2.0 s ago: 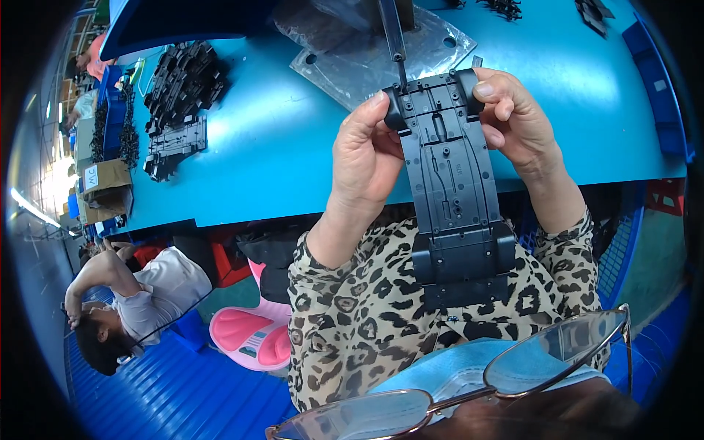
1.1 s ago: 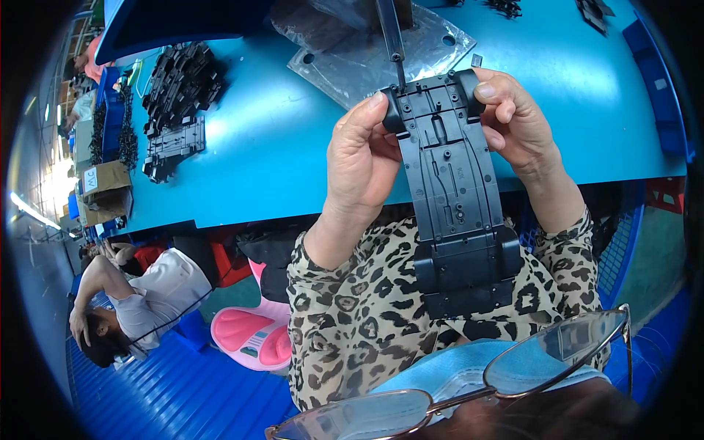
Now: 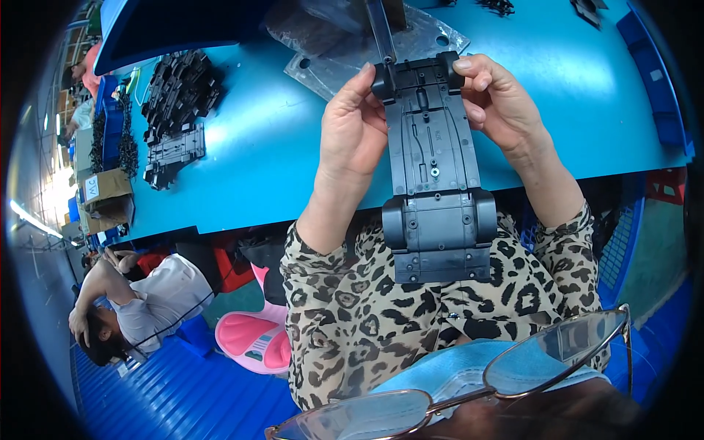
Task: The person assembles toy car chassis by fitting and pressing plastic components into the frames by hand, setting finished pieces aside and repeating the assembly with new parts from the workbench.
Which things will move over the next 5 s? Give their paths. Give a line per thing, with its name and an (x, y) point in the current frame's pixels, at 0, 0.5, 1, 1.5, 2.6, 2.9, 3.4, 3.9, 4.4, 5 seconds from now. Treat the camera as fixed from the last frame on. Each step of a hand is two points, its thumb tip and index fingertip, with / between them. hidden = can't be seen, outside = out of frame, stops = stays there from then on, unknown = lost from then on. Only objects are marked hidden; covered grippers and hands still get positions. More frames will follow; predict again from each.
black toy car chassis: (433, 167) (428, 165) (428, 167) (430, 168) (434, 170) (435, 173) (435, 174) (427, 167) (331, 174) (177, 149)
left hand: (364, 69)/(377, 70) (366, 65)/(373, 67) (367, 65)/(374, 66) (368, 66)/(376, 67) (367, 65)/(379, 64) (365, 65)/(379, 66) (361, 64)/(381, 66) (356, 73)/(379, 74) (251, 149)/(259, 148) (214, 116)/(226, 107)
right hand: (464, 62)/(478, 85) (465, 61)/(483, 86) (466, 63)/(490, 90) (466, 63)/(490, 92) (473, 62)/(488, 86) (473, 64)/(495, 94) (476, 66)/(489, 90) (455, 72)/(470, 90) (434, 87)/(419, 95) (444, 73)/(433, 72)

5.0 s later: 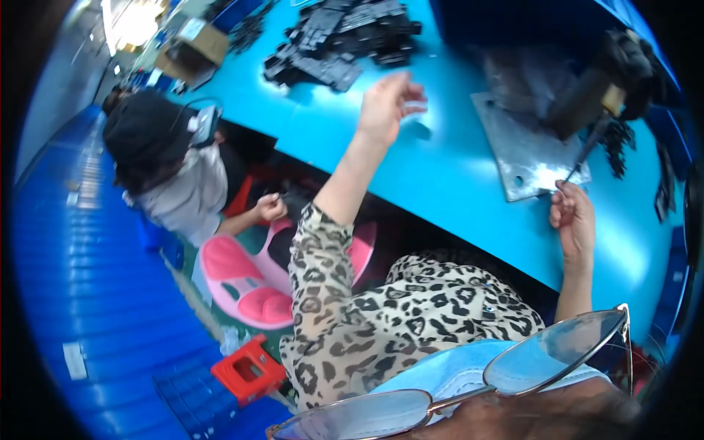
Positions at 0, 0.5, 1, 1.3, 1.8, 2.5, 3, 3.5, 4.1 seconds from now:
black toy car chassis: (663, 181) (663, 181) (663, 181) (663, 181) (663, 181) (663, 181) (668, 181) (646, 224) (614, 240)
black toy car chassis: hidden (678, 192) (678, 192) (678, 192) (678, 192) (678, 192) (676, 186) (656, 222) (650, 229)
left hand: (402, 70)/(412, 73) (483, 100)/(480, 85) (484, 106)/(483, 91) (485, 109)/(483, 92) (484, 111)/(478, 94) (472, 105)/(466, 88) (474, 103)/(468, 91) (473, 104)/(467, 93) (490, 149)/(485, 151)
right hand: (572, 191)/(564, 185) (580, 191)/(589, 172) (566, 190)/(577, 170) (572, 186)/(579, 169) (570, 186)/(574, 170) (604, 193)/(615, 178) (656, 205)/(669, 205) (649, 237)/(661, 239) (614, 265)/(626, 250)

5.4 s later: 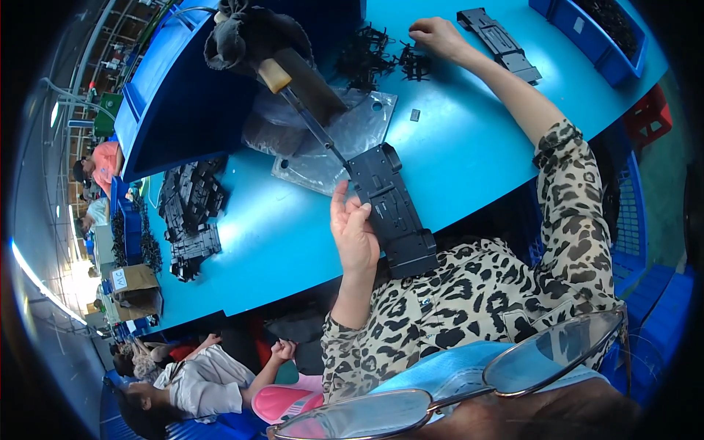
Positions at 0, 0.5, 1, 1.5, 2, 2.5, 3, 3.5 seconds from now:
black toy car chassis: (391, 209) (391, 224) (402, 224) (404, 224) (403, 221) (405, 221) (409, 216) (410, 226)
left hand: (368, 208)/(346, 182) (379, 209)/(365, 177) (393, 192)/(381, 166) (396, 189)/(383, 162) (394, 182)/(380, 156) (393, 174)/(380, 154) (401, 173)/(382, 152) (401, 174)/(387, 160)
right hand: (409, 35)/(408, 32) (418, 55)/(416, 48) (420, 43)/(409, 33) (422, 45)/(410, 39) (423, 31)/(413, 23) (429, 34)/(412, 24) (431, 131)/(420, 129) (418, 153)/(397, 147)

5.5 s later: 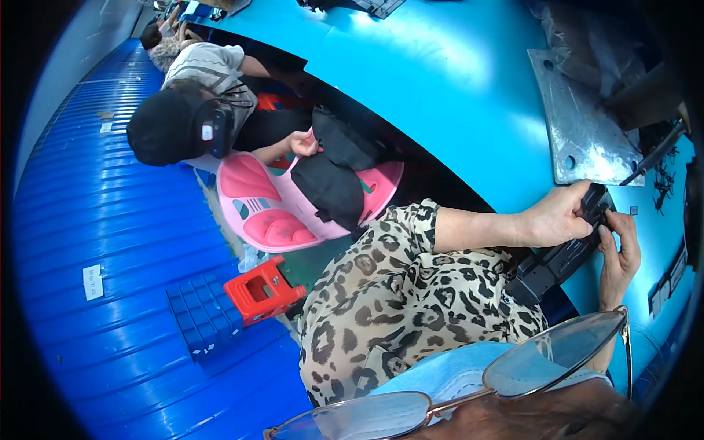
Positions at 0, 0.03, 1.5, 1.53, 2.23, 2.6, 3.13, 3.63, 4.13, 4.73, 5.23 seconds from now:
black toy car chassis: (563, 251) (564, 251) (652, 233) (653, 235) hidden hidden (639, 255) (631, 257) (588, 253) (579, 248) (575, 240)
left hand: (589, 230)/(602, 196) (589, 229)/(602, 196) (644, 248)/(644, 193) (643, 253)/(645, 197) (617, 320)/(628, 252) (620, 322)/(629, 251) (620, 300)/(635, 232) (620, 274)/(628, 214) (609, 236)/(622, 202) (606, 221)/(617, 186) (596, 215)/(606, 179)
right hand: (605, 233)/(608, 218) (606, 231)/(609, 216) (662, 242)/(666, 225) (662, 249)/(667, 231) (639, 316)/(651, 300) (640, 306)/(651, 292) (648, 286)/(657, 273) (650, 261)/(660, 246) (640, 221)/(643, 208) (623, 205)/(624, 190) (612, 208)/(616, 191)

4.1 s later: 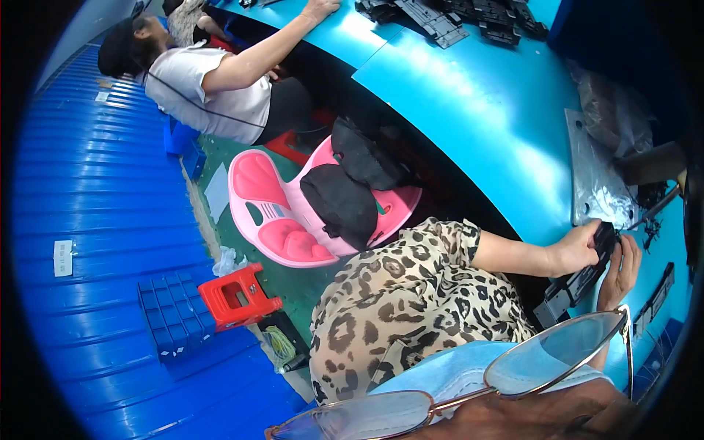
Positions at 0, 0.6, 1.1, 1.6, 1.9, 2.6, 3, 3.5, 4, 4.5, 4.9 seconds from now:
black toy car chassis: (579, 277) (572, 272) (571, 264) (572, 266) (571, 265) (572, 266) (572, 266) (575, 269) (576, 273) (567, 279) (574, 286)
small black plastic component: hidden hidden (601, 222) (602, 229) (601, 230) (600, 232) (603, 229) (602, 232) (603, 238) hidden hidden
left hand: (597, 263)/(609, 237) (595, 251)/(606, 223) (589, 245)/(598, 217) (587, 244)/(595, 212) (587, 245)/(595, 212) (589, 248)/(597, 216) (589, 246)/(596, 213) (590, 249)/(600, 218) (591, 253)/(602, 225) (594, 261)/(604, 235) (597, 267)/(608, 243)
right hand: (623, 252)/(626, 242) (610, 239)/(612, 226) (601, 240)/(607, 227) (604, 244)/(605, 233) (603, 242)/(602, 231) (603, 242)/(602, 233) (601, 243)/(607, 231) (598, 245)/(606, 233) (599, 249)/(608, 238) (603, 257)/(610, 244) (608, 263)/(618, 246)

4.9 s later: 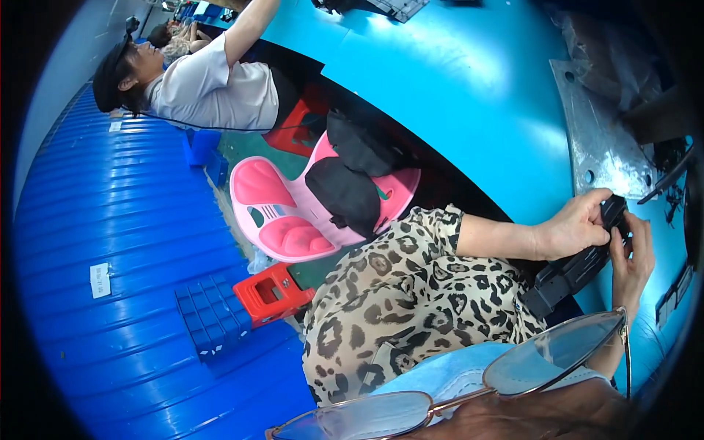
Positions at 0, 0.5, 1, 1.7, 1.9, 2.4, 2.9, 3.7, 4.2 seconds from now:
black toy car chassis: (579, 262) (577, 262) (576, 257) (575, 251) (575, 252) (576, 245) (558, 231) (558, 237) (553, 239)
small black plastic component: hidden hidden hidden hidden hidden (607, 202) (590, 190) (592, 194) hidden
left hand: (604, 238)/(614, 207) (606, 238)/(613, 197) (601, 215)/(599, 188) (598, 209)/(595, 187) (599, 209)/(597, 186) (595, 203)/(593, 177) (579, 189)/(576, 169) (582, 190)/(583, 181) (582, 190)/(580, 172)
right hand: (617, 231)/(626, 210) (618, 234)/(626, 212) (619, 223)/(622, 203) (617, 226)/(621, 207) (618, 230)/(622, 209) (613, 224)/(620, 204) (598, 217)/(603, 199) (595, 217)/(599, 200) (591, 216)/(597, 196)

